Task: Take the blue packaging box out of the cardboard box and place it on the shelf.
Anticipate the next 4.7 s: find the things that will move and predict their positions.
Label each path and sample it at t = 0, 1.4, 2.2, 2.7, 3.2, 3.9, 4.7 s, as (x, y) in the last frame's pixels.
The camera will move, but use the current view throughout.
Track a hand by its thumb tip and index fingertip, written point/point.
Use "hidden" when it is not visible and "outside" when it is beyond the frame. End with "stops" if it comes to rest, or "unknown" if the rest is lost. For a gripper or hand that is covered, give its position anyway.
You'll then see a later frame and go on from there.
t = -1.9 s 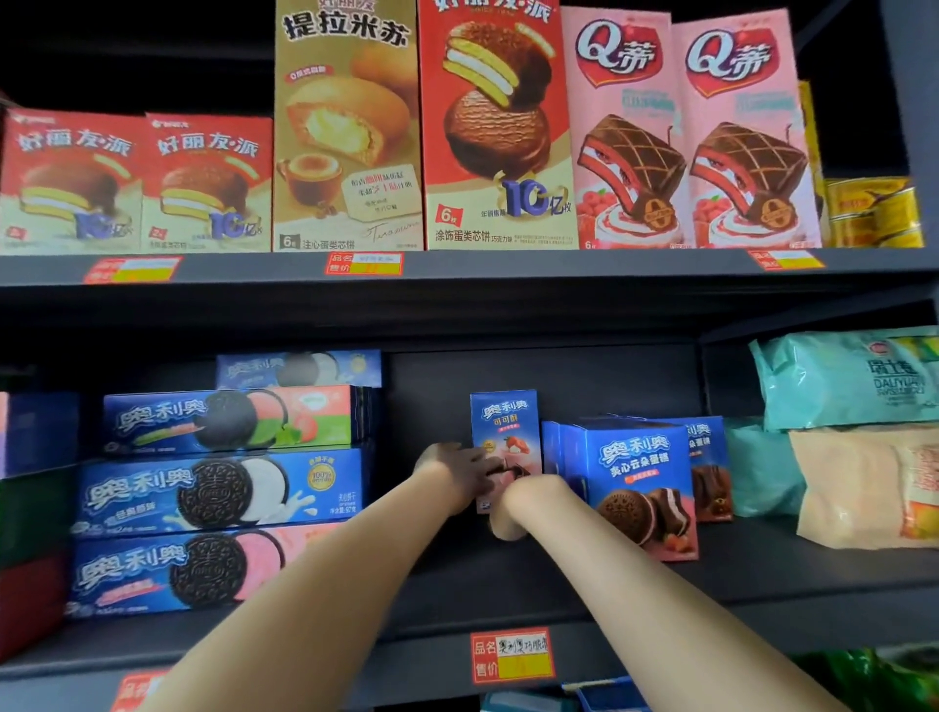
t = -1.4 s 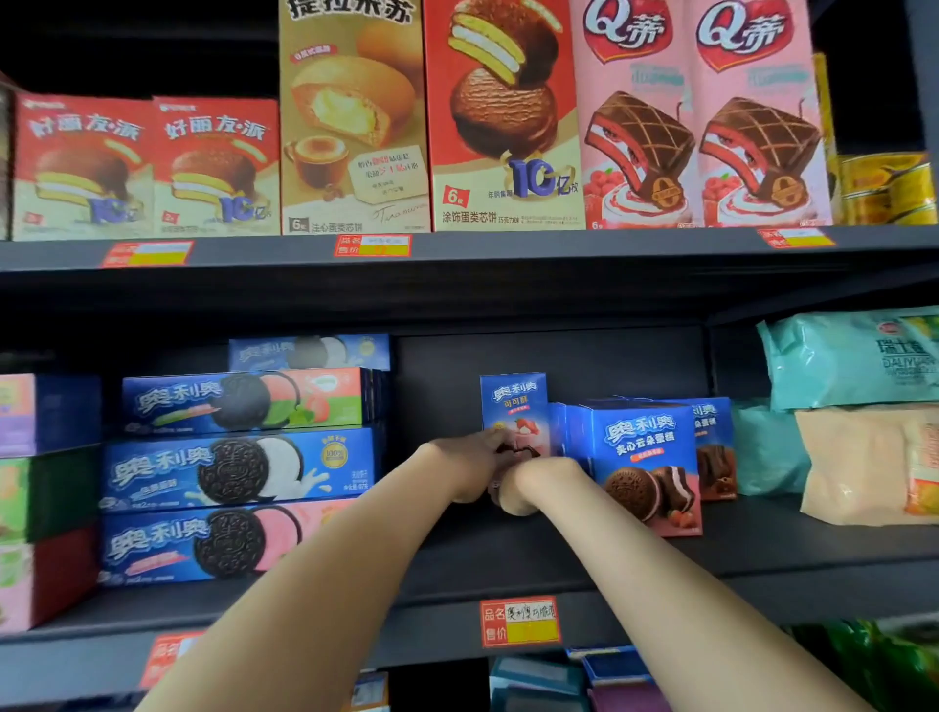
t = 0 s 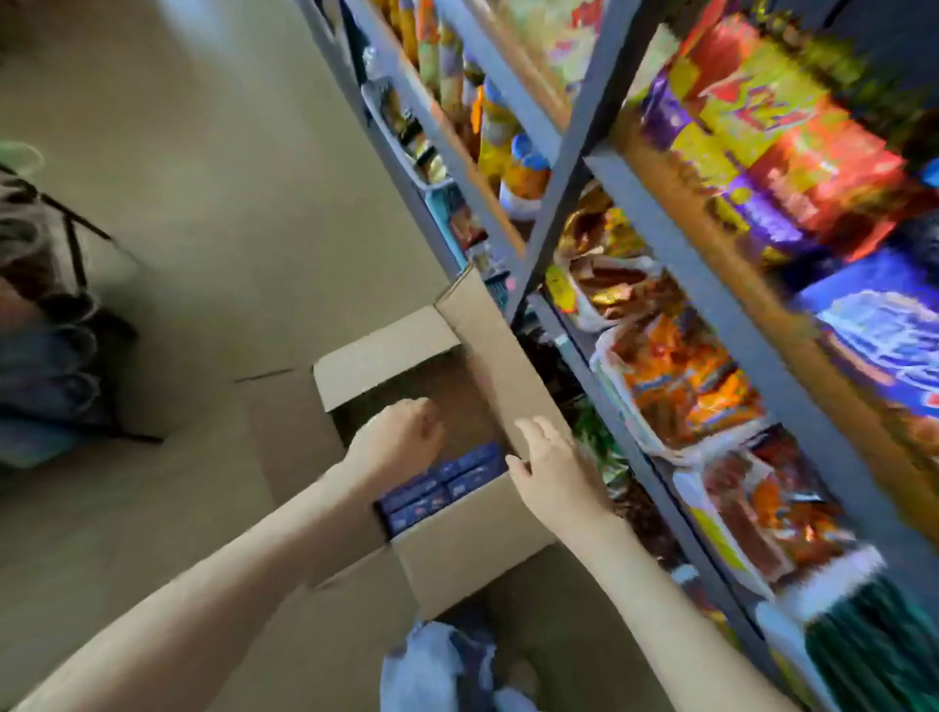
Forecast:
peach Oreo wafer roll box: (408, 492) (408, 492) (428, 432) (492, 299) outside hidden hidden
left hand: (439, 420)/(432, 427) (406, 492)/(402, 459) (401, 434)/(405, 432) (474, 275)/(431, 239) unknown
right hand: (509, 447)/(514, 410) (486, 454)/(472, 437) (444, 431)/(457, 412) (474, 329)/(504, 302) unknown

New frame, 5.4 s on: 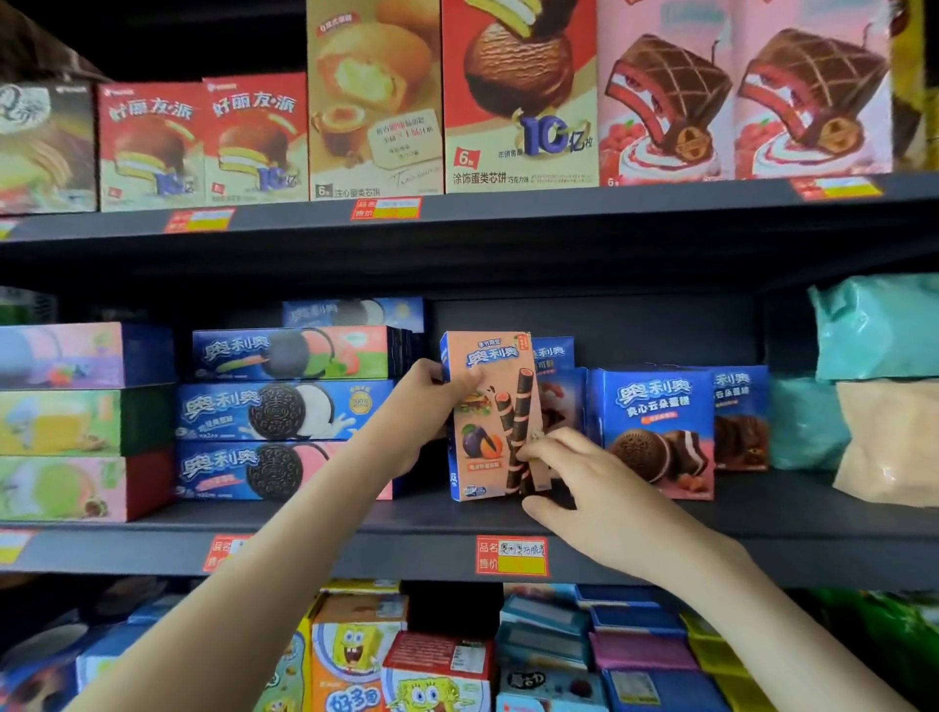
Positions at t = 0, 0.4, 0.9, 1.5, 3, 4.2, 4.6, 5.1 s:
peach Oreo wafer roll box: (494, 415) (527, 418) (518, 418) (510, 419) (490, 411) (479, 444) (480, 433) (494, 412)
left hand: (484, 365)/(464, 375) (482, 369)/(513, 377) (487, 413)/(492, 412) (475, 401)/(483, 398) (457, 419)/(451, 400) (459, 448)/(465, 443) (473, 440)/(482, 409) (490, 454)/(479, 394)
right hand: (515, 486)/(503, 431) (487, 456)/(521, 405) (536, 440)/(517, 408) (494, 417)/(515, 396) (531, 456)/(523, 425) (509, 472)/(472, 439) (482, 467)/(475, 418) (492, 474)/(499, 379)

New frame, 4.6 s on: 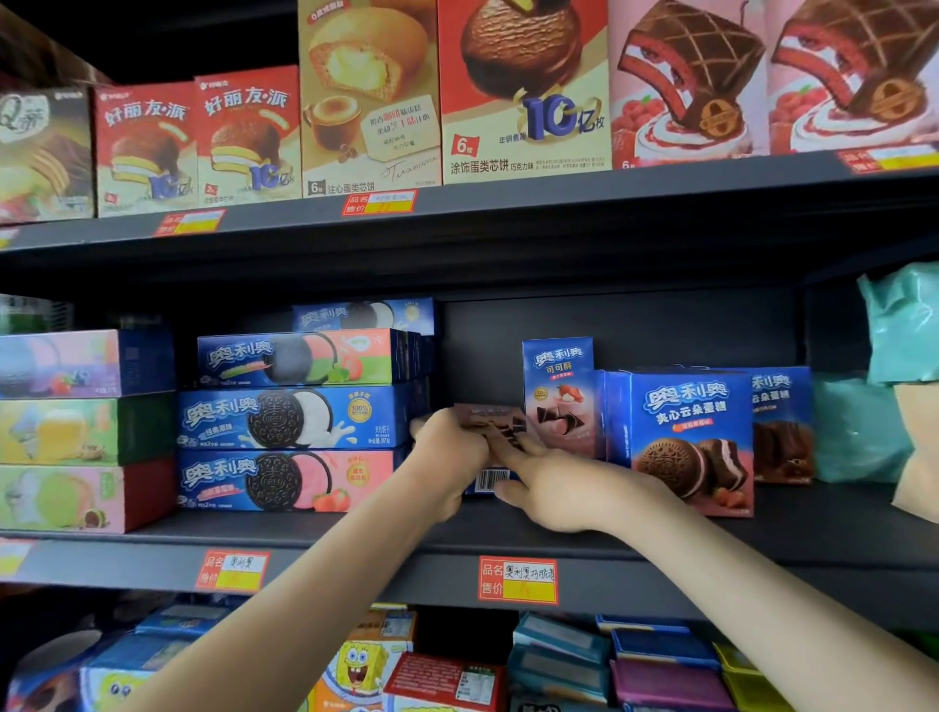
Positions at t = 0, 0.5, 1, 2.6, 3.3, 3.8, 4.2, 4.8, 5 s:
peach Oreo wafer roll box: (490, 440) (504, 418) (500, 454) hidden (477, 392) (474, 392) (467, 362) hidden hidden
left hand: (483, 448)/(492, 414) (500, 463)/(488, 399) (486, 448)/(490, 416) unknown
right hand: (491, 478)/(484, 425) (501, 485)/(509, 383) (511, 475)/(502, 421) unknown

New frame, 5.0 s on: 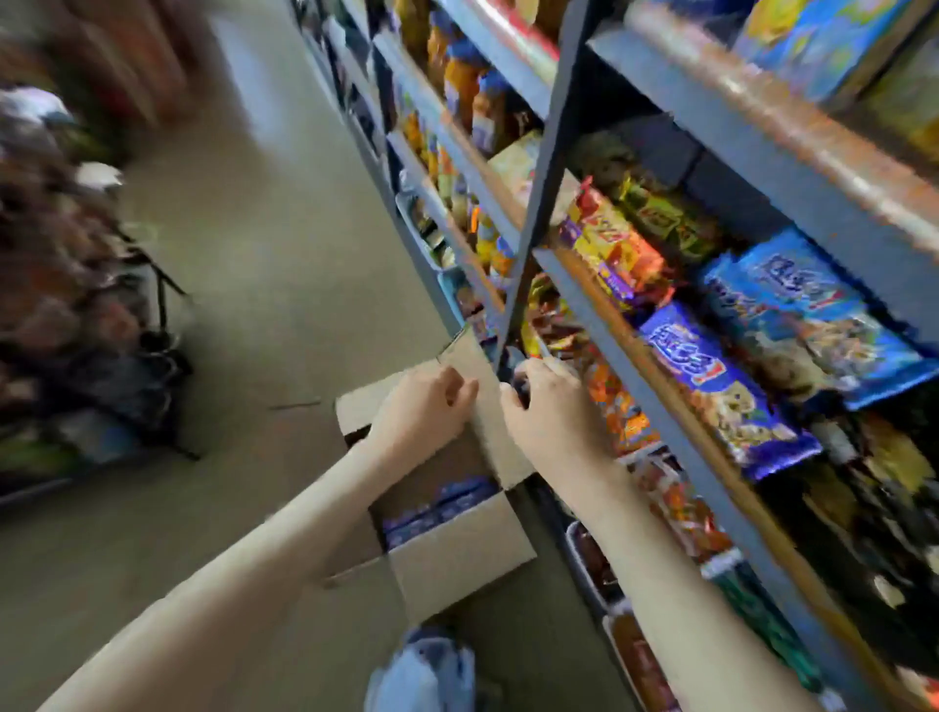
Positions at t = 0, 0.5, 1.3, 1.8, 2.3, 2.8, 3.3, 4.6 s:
peach Oreo wafer roll box: hidden hidden (416, 509) (394, 481) (391, 394) (464, 328) outside hidden
blue and brown Oreo cocoa crisp box: hidden (458, 491) (458, 491) (458, 491) (418, 387) hidden hidden hidden
left hand: (472, 377)/(458, 395) (399, 457)/(394, 469) (415, 515)/(404, 509) (386, 478)/(385, 488) (372, 392)/(383, 395) (507, 324)/(479, 300) (883, 249)/outside unknown
right hand: (507, 382)/(517, 383) (452, 453)/(457, 448) (457, 494)/(458, 468) (440, 484)/(447, 464) (398, 395)/(400, 395) (446, 372)/(457, 331) (839, 439)/outside unknown

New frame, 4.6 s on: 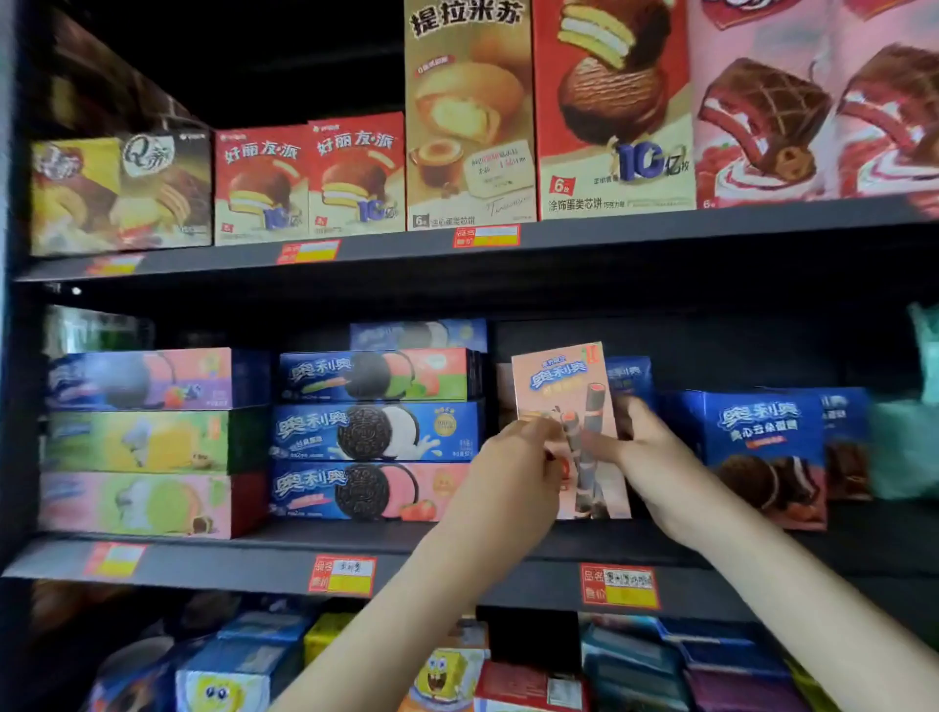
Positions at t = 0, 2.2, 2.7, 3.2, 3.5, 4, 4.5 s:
peach Oreo wafer roll box: (571, 430) (522, 410) (521, 410) (521, 410) (519, 402) stops
left hand: (549, 449)/(569, 419) (529, 472)/(553, 433) unknown
right hand: (568, 434)/(579, 404) (554, 415)/(557, 406) unknown

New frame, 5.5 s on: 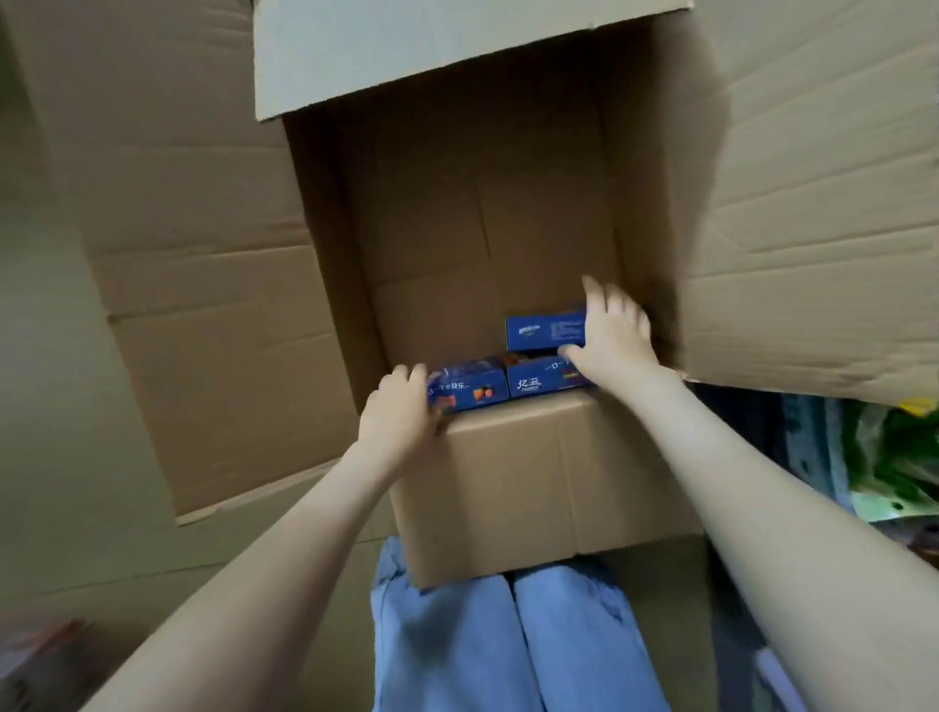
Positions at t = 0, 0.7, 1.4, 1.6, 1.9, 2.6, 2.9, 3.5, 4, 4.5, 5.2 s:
blue and brown Oreo cocoa crisp box: (558, 330) (604, 258) hidden hidden hidden hidden hidden hidden hidden hidden hidden
left hand: (443, 399)/(423, 375) (488, 295)/(486, 330) unknown
right hand: (561, 344)/(590, 274) (628, 262)/(648, 263) unknown

